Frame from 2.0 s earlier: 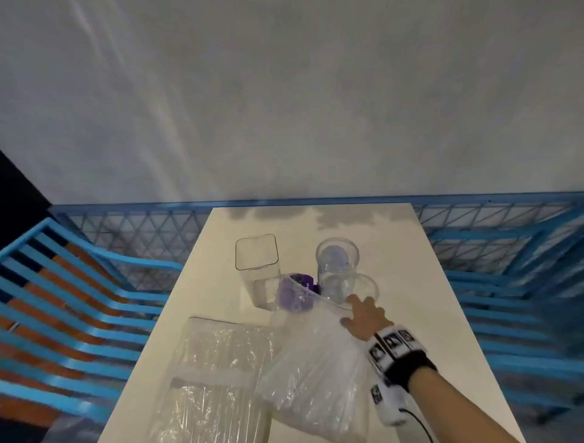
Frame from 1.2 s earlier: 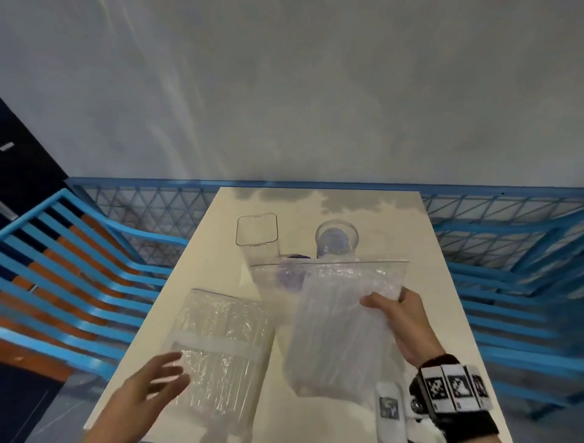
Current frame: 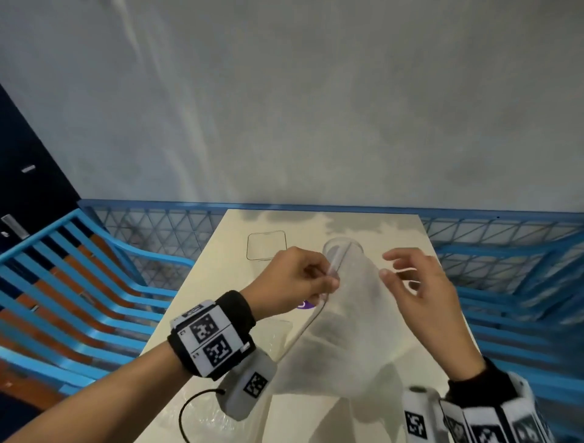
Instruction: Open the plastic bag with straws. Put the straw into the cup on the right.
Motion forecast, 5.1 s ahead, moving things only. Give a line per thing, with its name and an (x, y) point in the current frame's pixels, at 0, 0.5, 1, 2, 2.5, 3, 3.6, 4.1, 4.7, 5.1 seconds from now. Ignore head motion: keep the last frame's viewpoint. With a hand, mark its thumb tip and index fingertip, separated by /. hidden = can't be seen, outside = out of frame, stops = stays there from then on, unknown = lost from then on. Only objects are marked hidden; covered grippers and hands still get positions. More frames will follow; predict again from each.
clear zip bag for white straws: (342, 329) (329, 360) (340, 356) (348, 338) (330, 322) (334, 325) (337, 329) (343, 321) (348, 331) (348, 336)
left hand: (335, 282)/(331, 283) (344, 291)/(342, 284) (340, 265)/(340, 273) (328, 283)/(337, 283) (291, 279)/(308, 285) (285, 312)/(299, 279) (304, 328)/(311, 299) (314, 315)/(329, 288) (334, 296)/(326, 304) (320, 309)/(322, 317)
right hand: (383, 270)/(382, 260) (351, 289)/(339, 294) (341, 279)/(336, 284) (344, 274)/(334, 282) (366, 299)/(378, 314) (373, 298)/(368, 305) (372, 309)/(357, 308) (380, 297)/(368, 302) (384, 292)/(374, 301) (383, 294)/(373, 309)

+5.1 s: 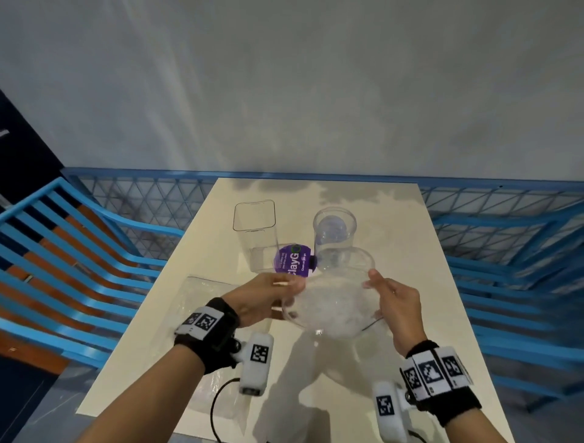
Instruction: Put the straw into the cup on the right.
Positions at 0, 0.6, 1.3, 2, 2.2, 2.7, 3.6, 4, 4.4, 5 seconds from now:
clear zip bag for white straws: (335, 309) (340, 324) (319, 324) (319, 328) (313, 331) (314, 318) (321, 290) stops
bunch of white wrapped straws: hidden hidden hidden hidden hidden (326, 267) (331, 247) (358, 200) (345, 186) (337, 214)
left hand: (306, 282)/(308, 289) (299, 275)/(305, 299) (308, 318)/(285, 243) (319, 344)/(300, 292) (319, 324)/(312, 278) (311, 304)/(298, 272) (318, 272)/(312, 252) (313, 266)/(303, 247) stops
right hand: (373, 267)/(363, 281) (363, 293)/(362, 302) (350, 287)/(340, 284) (359, 298)/(342, 277) (314, 318)/(311, 273) (319, 244)/(322, 242) (318, 242)/(325, 232) (365, 157)/(359, 168) (339, 153)/(347, 150) (363, 177)/(362, 170)

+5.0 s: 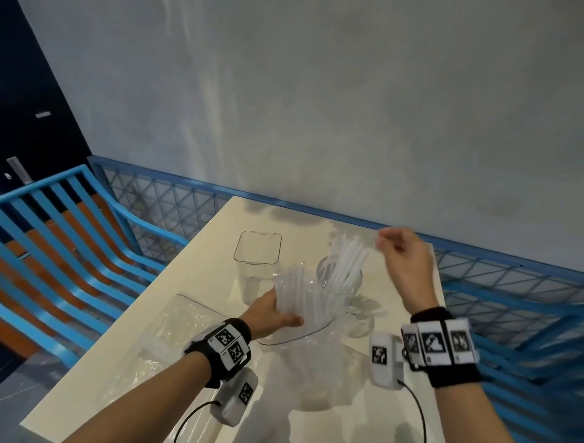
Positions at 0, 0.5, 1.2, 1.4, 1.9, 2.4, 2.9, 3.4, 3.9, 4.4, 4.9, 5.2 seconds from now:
clear zip bag for white straws: (310, 349) (310, 354) (318, 360) (317, 357) (316, 347) (316, 345) (309, 349) (316, 349) (313, 348) (312, 346) (315, 341) (315, 340)
bunch of white wrapped straws: hidden (337, 313) (378, 266) (409, 204) (339, 258) hidden hidden hidden hidden hidden hidden hidden
bunch of white wrapped straws: hidden hidden hidden hidden hidden hidden (317, 307) (341, 296) (404, 194) (342, 246) hidden hidden
left hand: (306, 321)/(298, 295) (307, 328)/(303, 298) (298, 345)/(297, 296) (294, 338)/(293, 296) (292, 332)/(290, 295) (293, 328)/(292, 293) (293, 326)/(296, 301) (296, 325)/(298, 294) (291, 326)/(293, 297) (288, 324)/(290, 296) (292, 321)/(293, 294) (292, 320)/(293, 295)
right hand: (379, 239)/(379, 230) (326, 310)/(330, 303) (397, 211)/(387, 229) (439, 154)/(430, 164) (335, 224)/(343, 210) (357, 211)/(358, 206) (305, 315)/(315, 300) (338, 282)/(337, 289) (415, 165)/(410, 165) (344, 214)/(348, 195) (323, 263)/(346, 225) (322, 237)/(326, 235)

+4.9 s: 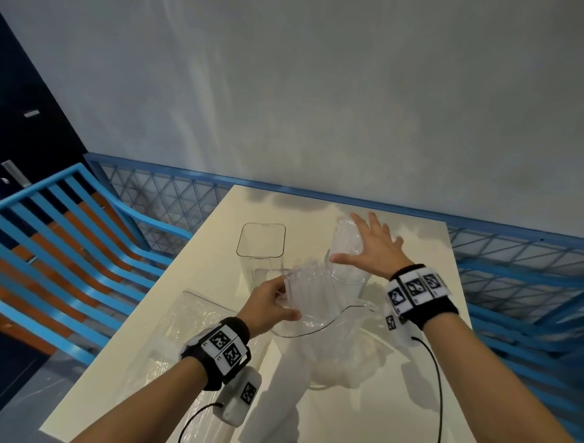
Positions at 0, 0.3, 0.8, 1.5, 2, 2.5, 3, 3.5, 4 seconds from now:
clear zip bag for white straws: (327, 336) (326, 335) (326, 338) (333, 346) (331, 342) stops
bunch of white wrapped straws: hidden hidden hidden (354, 280) (405, 178) (352, 247) (347, 252) hidden hidden
right hand: (330, 255)/(353, 211) (328, 226)/(332, 223) (325, 262)/(333, 238) (351, 242)/(349, 245) (417, 134)/(421, 131) (349, 210)/(357, 193) (336, 208)/(336, 185) (338, 258)/(357, 194) (339, 193)/(357, 215)

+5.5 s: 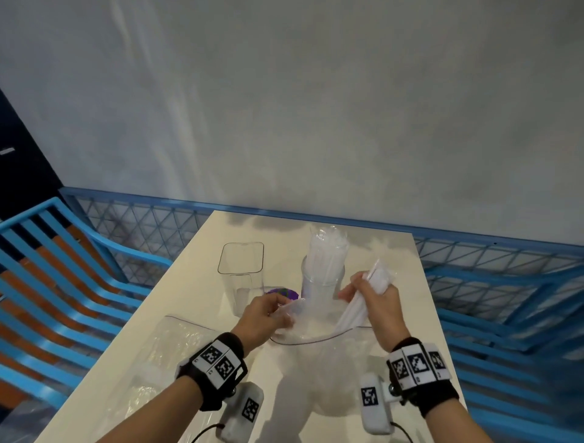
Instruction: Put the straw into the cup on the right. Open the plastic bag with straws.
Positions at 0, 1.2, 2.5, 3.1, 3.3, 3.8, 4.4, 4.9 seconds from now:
clear zip bag for white straws: (324, 352) (389, 378) (393, 367) (393, 367) (387, 366) (376, 366) (366, 365) (366, 365)
bunch of white wrapped straws: (362, 301) (374, 219) hidden hidden hidden hidden hidden hidden
left hand: (293, 319)/(293, 311) (359, 384)/(359, 349) unknown
right hand: (353, 280)/(351, 285) (383, 183)/(381, 185) unknown

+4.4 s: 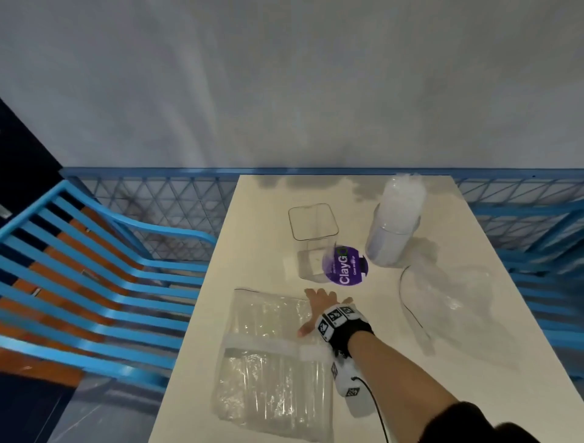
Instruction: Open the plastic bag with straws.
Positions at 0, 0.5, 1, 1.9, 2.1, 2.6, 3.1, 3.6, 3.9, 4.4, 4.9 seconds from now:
zip bag of clear straws with white band: (276, 358) (276, 358) (276, 390) (247, 321) (244, 320) (253, 324) (262, 322) (263, 323) (260, 326) (259, 327) (257, 322)

